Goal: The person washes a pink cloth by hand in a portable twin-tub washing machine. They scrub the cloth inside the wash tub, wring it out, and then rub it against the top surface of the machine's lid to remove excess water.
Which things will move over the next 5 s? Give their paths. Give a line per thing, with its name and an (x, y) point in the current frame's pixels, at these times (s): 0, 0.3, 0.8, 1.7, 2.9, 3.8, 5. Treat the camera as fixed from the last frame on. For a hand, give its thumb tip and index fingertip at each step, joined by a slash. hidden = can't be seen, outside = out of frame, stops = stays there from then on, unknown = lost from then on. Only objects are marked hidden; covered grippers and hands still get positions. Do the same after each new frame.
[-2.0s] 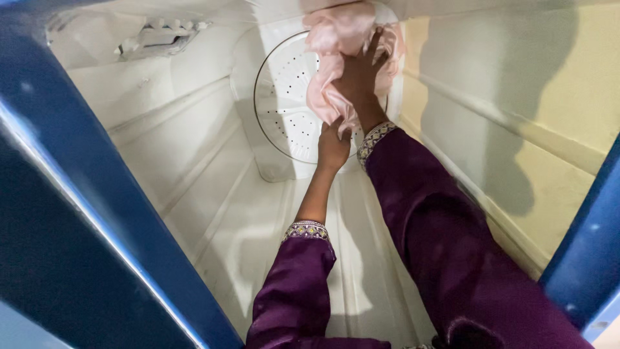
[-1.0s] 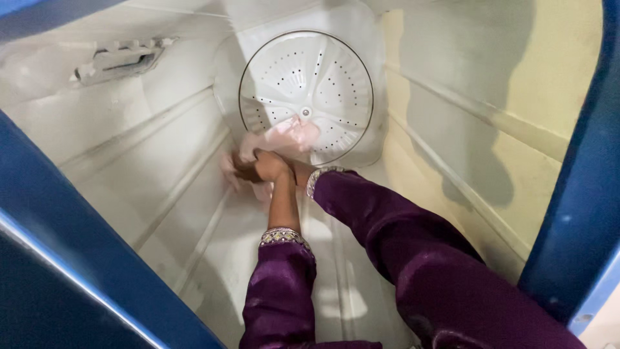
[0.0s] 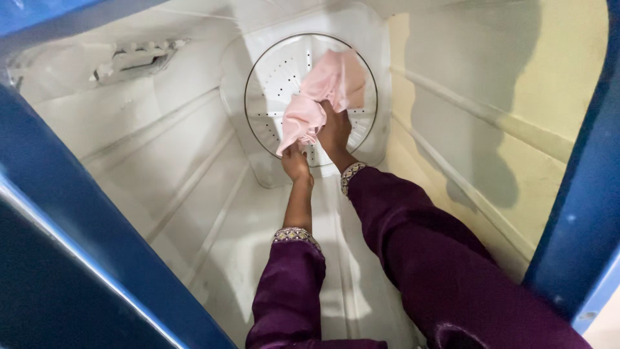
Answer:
pink cloth: (322, 97) (301, 44) (330, 30) (242, 85) (351, 100) (347, 206) (404, 235)
left hand: (295, 140)/(296, 138) (305, 94)/(307, 89) (240, 61)/(237, 39) (237, 122)/(225, 127) (350, 164)/(336, 149) (350, 221)/(340, 201) (411, 229)/(397, 213)
right hand: (320, 121)/(316, 101) (307, 82)/(296, 65) (277, 78)/(268, 54) (242, 131)/(236, 122) (345, 129)/(365, 104) (358, 226)/(348, 202) (457, 250)/(449, 222)

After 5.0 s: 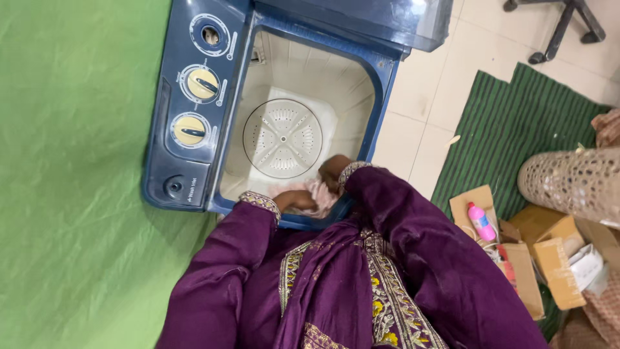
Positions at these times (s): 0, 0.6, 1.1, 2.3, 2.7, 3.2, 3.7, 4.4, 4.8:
pink cloth: (312, 196) (327, 175) (326, 175) (347, 125) (325, 179) (330, 145) (314, 168) (310, 169) (331, 143)
left hand: (315, 201)/(310, 197) (330, 196)/(323, 198) (331, 190)/(322, 185) (354, 140)/(350, 138) (333, 188)/(330, 190) (348, 144)/(348, 145) (328, 173)/(326, 174) (313, 170)/(309, 170) (338, 145)/(330, 148)
right hand: (335, 191)/(336, 184) (342, 185)/(349, 178) (340, 183)/(338, 175) (373, 112)/(362, 112) (351, 170)/(341, 171) (339, 127)/(332, 122) (304, 176)/(297, 173) (312, 179)/(306, 177) (344, 128)/(337, 125)

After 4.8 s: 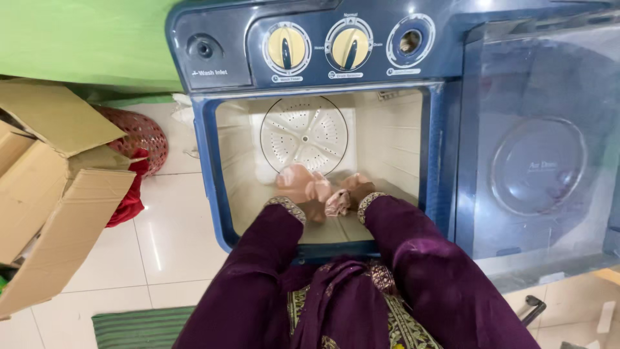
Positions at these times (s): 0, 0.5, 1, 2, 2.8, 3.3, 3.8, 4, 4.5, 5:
pink cloth: (315, 189) (281, 199) (340, 201) (304, 200) (330, 207) (355, 209) (443, 199) (553, 215) (527, 159) (519, 76)
left hand: (315, 198)/(310, 189) (286, 202)/(275, 192) (339, 219)/(326, 211) (311, 231)/(315, 210) (317, 215)/(318, 197) (344, 216)/(350, 205) (431, 236)/(420, 213) (482, 242)/(496, 229) (495, 197)/(523, 160) (496, 113)/(521, 67)
right hand: (335, 198)/(335, 188) (314, 227)/(311, 216) (362, 218)/(361, 202) (315, 217)/(312, 195) (342, 222)/(339, 212) (375, 220)/(370, 211) (441, 241)/(439, 229) (522, 248)/(538, 231) (485, 195)/(489, 169) (474, 121)/(488, 86)

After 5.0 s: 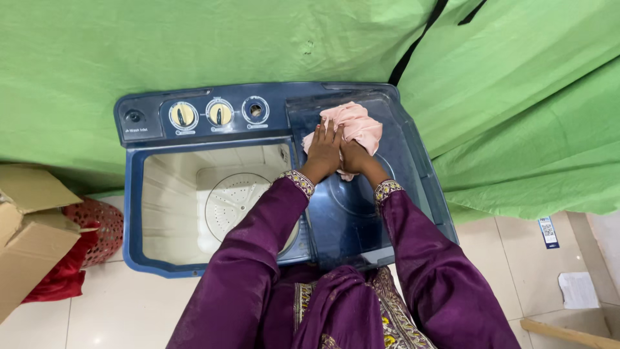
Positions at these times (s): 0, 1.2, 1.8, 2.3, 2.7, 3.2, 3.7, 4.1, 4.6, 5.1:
pink cloth: (347, 131) (309, 113) (310, 117) (317, 156) (319, 214) (343, 208) (369, 166) (357, 126) (353, 118) (386, 187)
left hand: (338, 152)/(340, 124) (298, 117)/(297, 106) (310, 139)/(293, 116) (311, 177)/(299, 156) (309, 236)/(302, 219) (343, 230)/(335, 204) (371, 186)/(362, 161) (355, 148)/(347, 122) (351, 138)/(346, 113) (379, 203)/(384, 181)
right hand: (337, 164)/(339, 141) (310, 141)/(312, 105) (308, 147)/(300, 113) (316, 183)/(306, 153) (324, 245)/(310, 212) (351, 239)/(343, 203) (376, 192)/(370, 161) (365, 152)/(357, 121) (361, 141)/(355, 114) (395, 208)/(392, 182)

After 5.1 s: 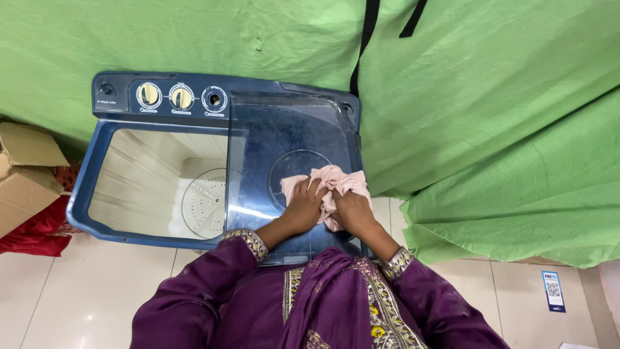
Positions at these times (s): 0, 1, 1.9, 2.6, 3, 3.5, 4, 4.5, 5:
pink cloth: (327, 191) (342, 117) (364, 215) (346, 232) (341, 238) (312, 236) (262, 242) (248, 246) (227, 219)
left hand: (319, 206)/(327, 185) (330, 139)/(327, 119) (341, 239)/(343, 214) (314, 249)/(323, 237) (307, 260)/(313, 247) (281, 264)/(287, 241) (230, 271)/(234, 241) (216, 263)/(220, 238) (203, 240)/(196, 201)
right hand: (333, 214)/(334, 187) (340, 134)/(345, 99) (353, 232)/(368, 191) (344, 259)/(336, 227) (327, 260)/(322, 240) (299, 259)/(297, 232) (248, 265)/(243, 240) (247, 255)/(246, 231) (228, 244)/(236, 198)

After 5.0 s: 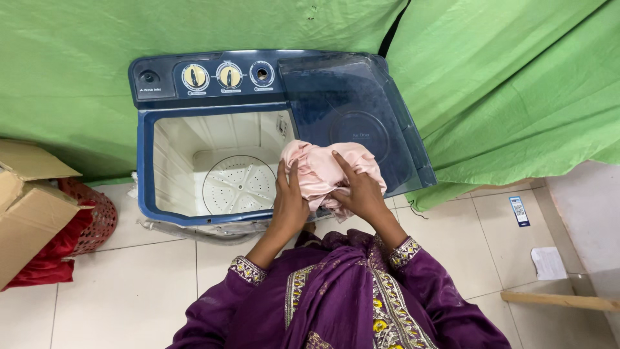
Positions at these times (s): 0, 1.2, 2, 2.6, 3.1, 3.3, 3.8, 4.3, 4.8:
pink cloth: (327, 173) (322, 152) (304, 99) (325, 174) (347, 176) (354, 178) (355, 156) (337, 98) (343, 90)
left hand: (304, 197)/(293, 162) (311, 164)/(300, 130) (294, 110)/(285, 87) (318, 193)/(309, 170) (341, 182)/(342, 159) (341, 187)/(350, 161) (351, 169)/(349, 137) (331, 104)/(332, 80) (329, 88)/(340, 72)
right hand: (330, 194)/(336, 151) (319, 170)/(320, 142) (298, 109)/(306, 89) (334, 179)/(324, 160) (369, 184)/(365, 162) (363, 196)/(367, 169) (355, 176)/(362, 139) (340, 108)/(344, 81) (352, 90)/(346, 75)

